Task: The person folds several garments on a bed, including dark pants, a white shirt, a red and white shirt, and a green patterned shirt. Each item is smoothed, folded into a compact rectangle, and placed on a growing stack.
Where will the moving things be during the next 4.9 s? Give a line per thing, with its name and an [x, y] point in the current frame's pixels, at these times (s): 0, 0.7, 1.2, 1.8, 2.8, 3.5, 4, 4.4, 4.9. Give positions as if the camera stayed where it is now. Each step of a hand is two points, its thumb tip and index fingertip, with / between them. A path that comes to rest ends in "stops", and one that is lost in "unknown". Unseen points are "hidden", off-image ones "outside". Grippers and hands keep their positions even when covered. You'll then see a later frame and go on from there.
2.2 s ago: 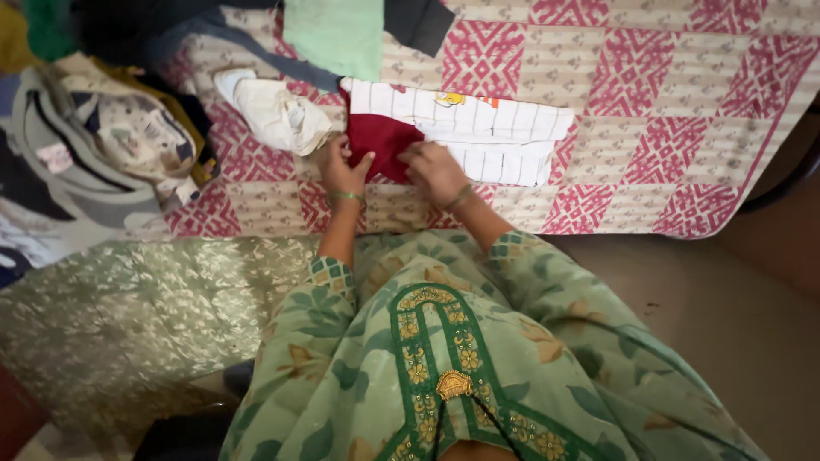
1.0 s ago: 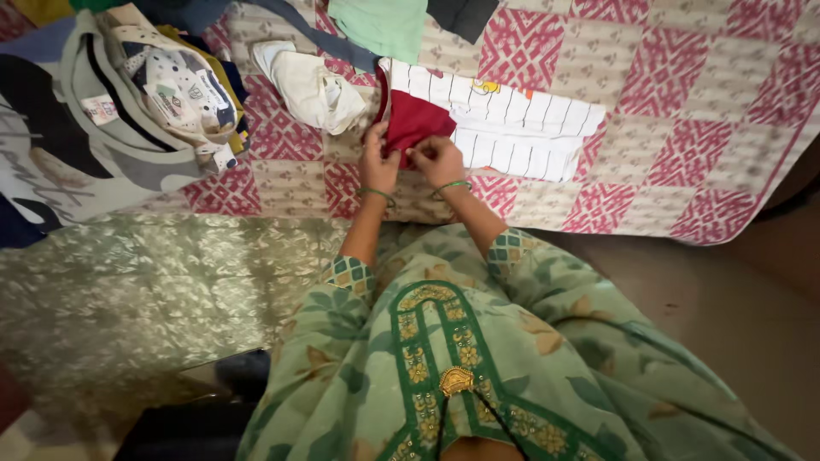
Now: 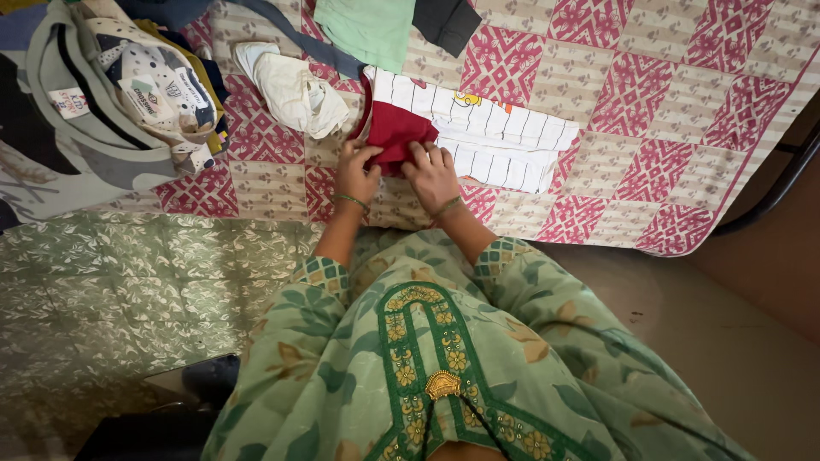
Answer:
white striped t-shirt with red sleeves and collar: [466, 133] [469, 128] [477, 135] [461, 133] [390, 135] [375, 126] [381, 134] [371, 129] [341, 204]
left hand: [374, 167]/[378, 148] [377, 170]/[381, 160] [370, 173]/[381, 164] [385, 200]/[407, 151] [353, 131]/[343, 95] [322, 154]/[314, 153] [317, 166]/[311, 163] [305, 157]/[295, 159] [340, 256]/[349, 227]
right hand: [411, 174]/[405, 165] [421, 183]/[413, 170] [417, 178]/[408, 167] [528, 155]/[556, 148] [428, 144]/[450, 128] [406, 161]/[419, 140] [410, 170]/[423, 144] [396, 144]/[395, 138] [296, 388]/[261, 324]

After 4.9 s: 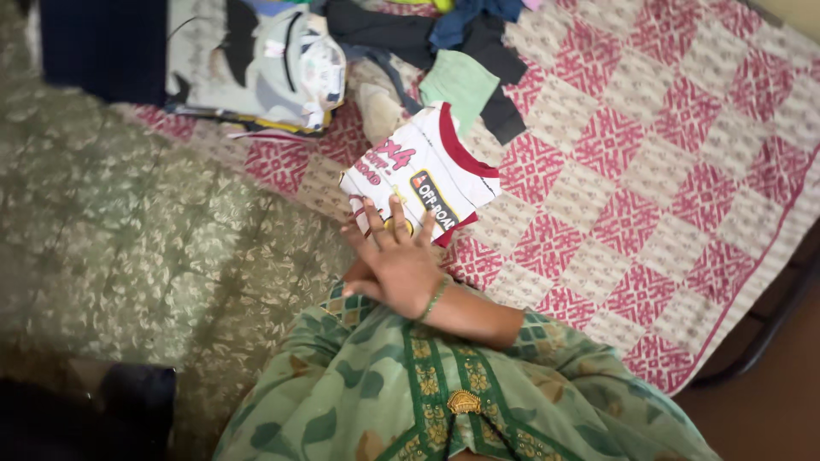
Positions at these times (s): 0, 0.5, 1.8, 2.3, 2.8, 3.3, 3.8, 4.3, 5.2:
white striped t-shirt with red sleeves and collar: [420, 179] [460, 262] [117, 24] [373, 141] stops
light green patterned pants: hidden outside outside outside outside outside outside [517, 37] [647, 128]
left hand: [402, 219]/[411, 206] [393, 249]/[407, 230] [230, 46]/outside [247, 41]/outside [391, 101]/[389, 51] [427, 101]/[434, 51] [414, 101]/[429, 52] [486, 146]/[495, 39] [605, 216]/[636, 170]
right hand: [348, 288]/[348, 222] [528, 217]/[548, 155] [306, 62]/outside [270, 57]/[287, 10] [387, 104]/[393, 61] [433, 42]/[440, 4] [429, 5]/outside [604, 41]/[606, 44] [697, 236]/[811, 213]

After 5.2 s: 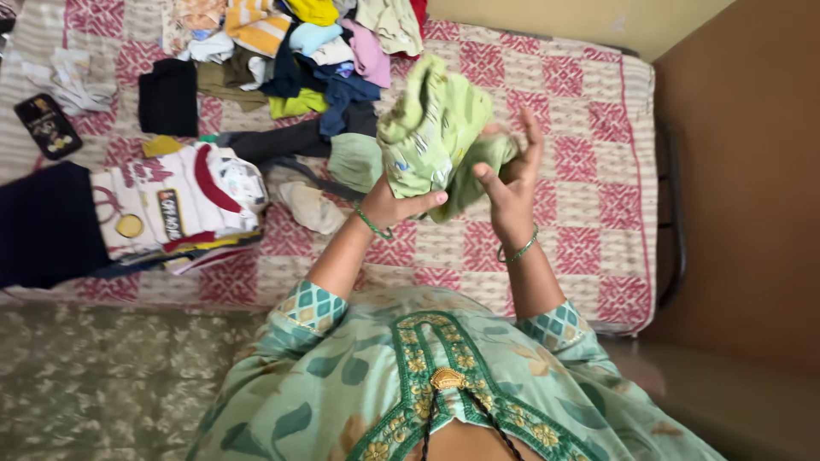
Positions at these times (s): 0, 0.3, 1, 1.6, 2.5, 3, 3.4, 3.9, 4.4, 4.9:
light green patterned pants: [438, 134] [441, 160] [439, 151] [473, 191] [479, 164] [480, 117] [492, 137] [516, 165] [449, 230] [409, 243]
left hand: [437, 196]/[437, 159] [431, 167]/[423, 127] [395, 125]/[412, 90] [435, 143]/[434, 128] [441, 138]/[418, 126] [502, 140]/[486, 69] [494, 146]/[490, 71] [442, 245]/[441, 223] [351, 263]/[349, 246] [322, 285]/[311, 295]
right hand: [477, 172]/[519, 126] [469, 164]/[484, 121] [466, 180]/[459, 158] [534, 144]/[531, 120] [535, 126]/[559, 131] [515, 133]/[510, 80] [496, 119]/[521, 77] [573, 80]/[600, 71] [536, 185]/[545, 177] [489, 238]/[504, 238]

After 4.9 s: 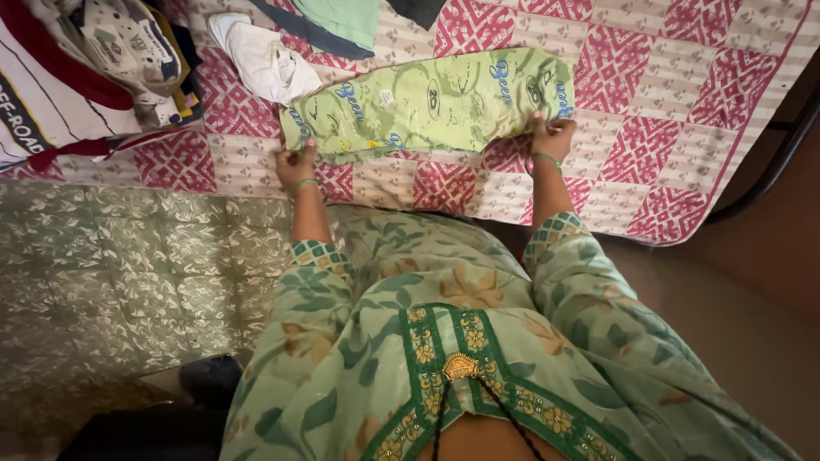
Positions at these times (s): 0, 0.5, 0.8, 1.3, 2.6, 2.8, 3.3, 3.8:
light green patterned pants: [429, 105] [429, 109] [428, 112] [423, 111] [422, 122] [422, 122] [423, 120] [452, 107]
left hand: [312, 142]/[299, 152] [305, 139]/[289, 139] [283, 140]/[283, 146] [296, 147]/[280, 142] [403, 140]/[386, 106] [368, 142]/[337, 106] [306, 147]/[272, 143] [413, 144]/[400, 130]
right hand: [536, 115]/[554, 119] [567, 97]/[570, 99] [577, 98]/[581, 98] [453, 160]/[461, 141] [411, 139]/[405, 103] [437, 126]/[447, 84] [464, 122]/[477, 78] [438, 104]/[429, 94]

